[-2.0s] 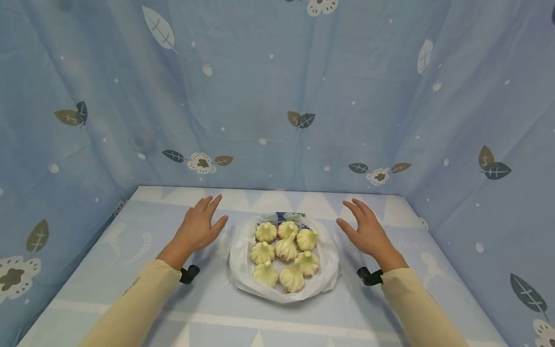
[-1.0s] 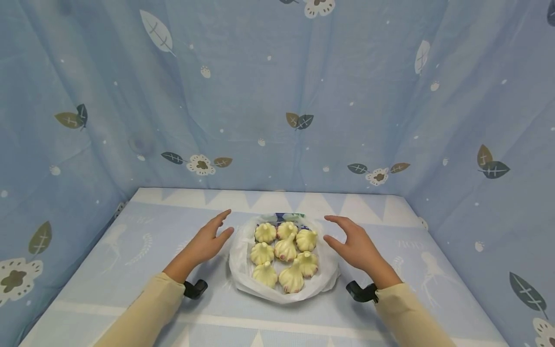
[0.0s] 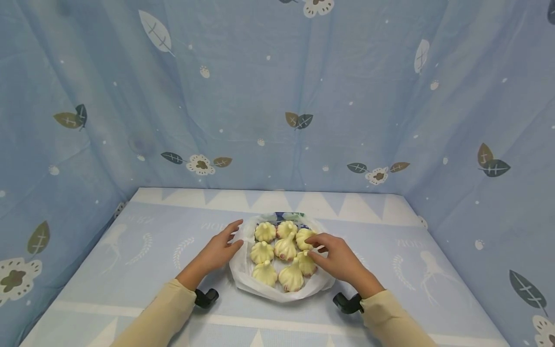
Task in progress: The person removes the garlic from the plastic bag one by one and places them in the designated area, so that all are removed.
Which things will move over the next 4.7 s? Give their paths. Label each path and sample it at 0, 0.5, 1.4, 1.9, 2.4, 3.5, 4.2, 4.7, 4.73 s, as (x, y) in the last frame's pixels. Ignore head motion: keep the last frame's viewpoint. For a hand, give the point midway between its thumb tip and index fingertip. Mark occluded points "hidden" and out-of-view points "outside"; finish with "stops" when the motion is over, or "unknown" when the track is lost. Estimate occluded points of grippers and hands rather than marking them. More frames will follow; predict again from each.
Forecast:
garlic bulb: (305, 264) (305, 264) (315, 249) (332, 235) (355, 229) (394, 230) (414, 237) (420, 242) (420, 242)
right hand: (304, 249) (301, 256) (313, 240) (334, 227) (358, 220) (398, 222) (416, 228) (425, 234) (425, 234)

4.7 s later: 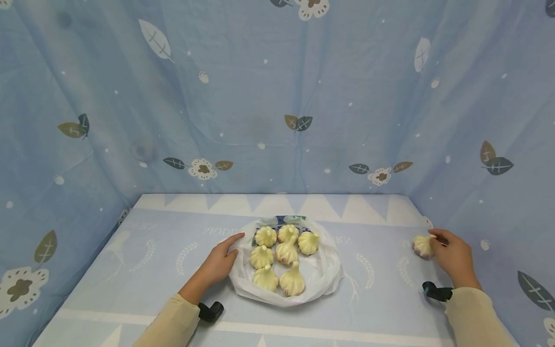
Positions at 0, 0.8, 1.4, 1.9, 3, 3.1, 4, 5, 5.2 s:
garlic bulb: (292, 281) (292, 281) (292, 281) (292, 281) (292, 281) (292, 281) (292, 281) (294, 278) (299, 272)
right hand: (431, 236) (428, 235) (409, 226) (378, 225) (318, 243) (314, 245) (289, 267) (293, 268) (297, 263)

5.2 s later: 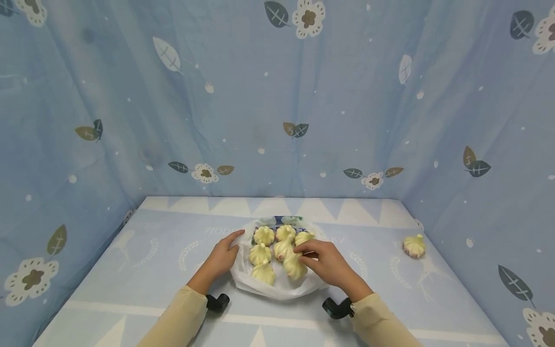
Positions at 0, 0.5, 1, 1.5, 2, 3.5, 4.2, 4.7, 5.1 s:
garlic bulb: (295, 266) (309, 251) (330, 242) (346, 240) (359, 238) (399, 250) (408, 256) (412, 260) (413, 261)
right hand: (294, 257) (310, 245) (332, 235) (349, 231) (361, 231) (404, 239) (413, 246) (418, 250) (420, 251)

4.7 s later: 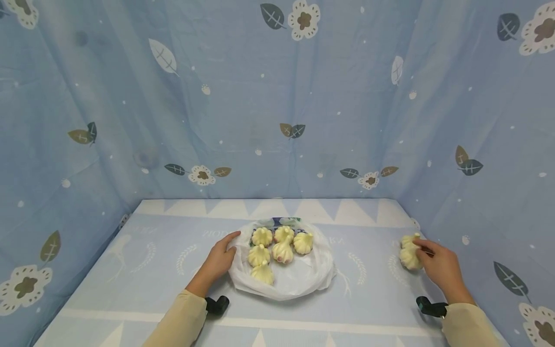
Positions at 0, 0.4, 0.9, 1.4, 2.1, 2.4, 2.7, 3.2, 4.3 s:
right hand: (415, 248) (417, 249) (419, 248) (410, 242) (374, 230) (355, 227) (340, 227) (322, 228) (307, 233)

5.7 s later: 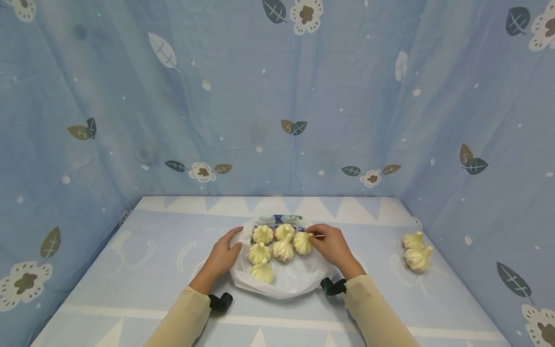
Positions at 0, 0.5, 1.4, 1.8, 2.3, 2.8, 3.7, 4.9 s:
garlic bulb: (303, 242) (302, 239) (315, 232) (329, 228) (346, 227) (358, 227) (380, 232) (395, 241)
right hand: (305, 236) (305, 231) (318, 222) (332, 219) (351, 219) (363, 220) (387, 224) (400, 233)

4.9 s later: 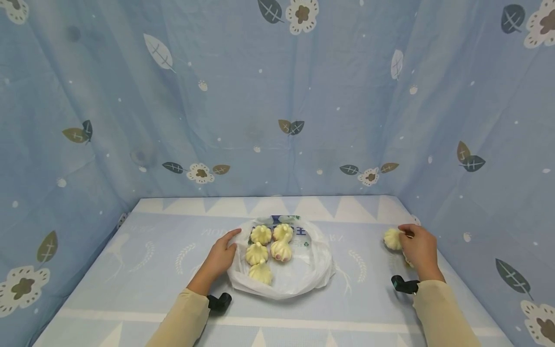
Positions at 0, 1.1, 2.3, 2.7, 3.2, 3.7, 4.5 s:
right hand: (399, 231) (401, 233) (365, 223) (350, 223) (332, 225) (316, 227) (295, 226)

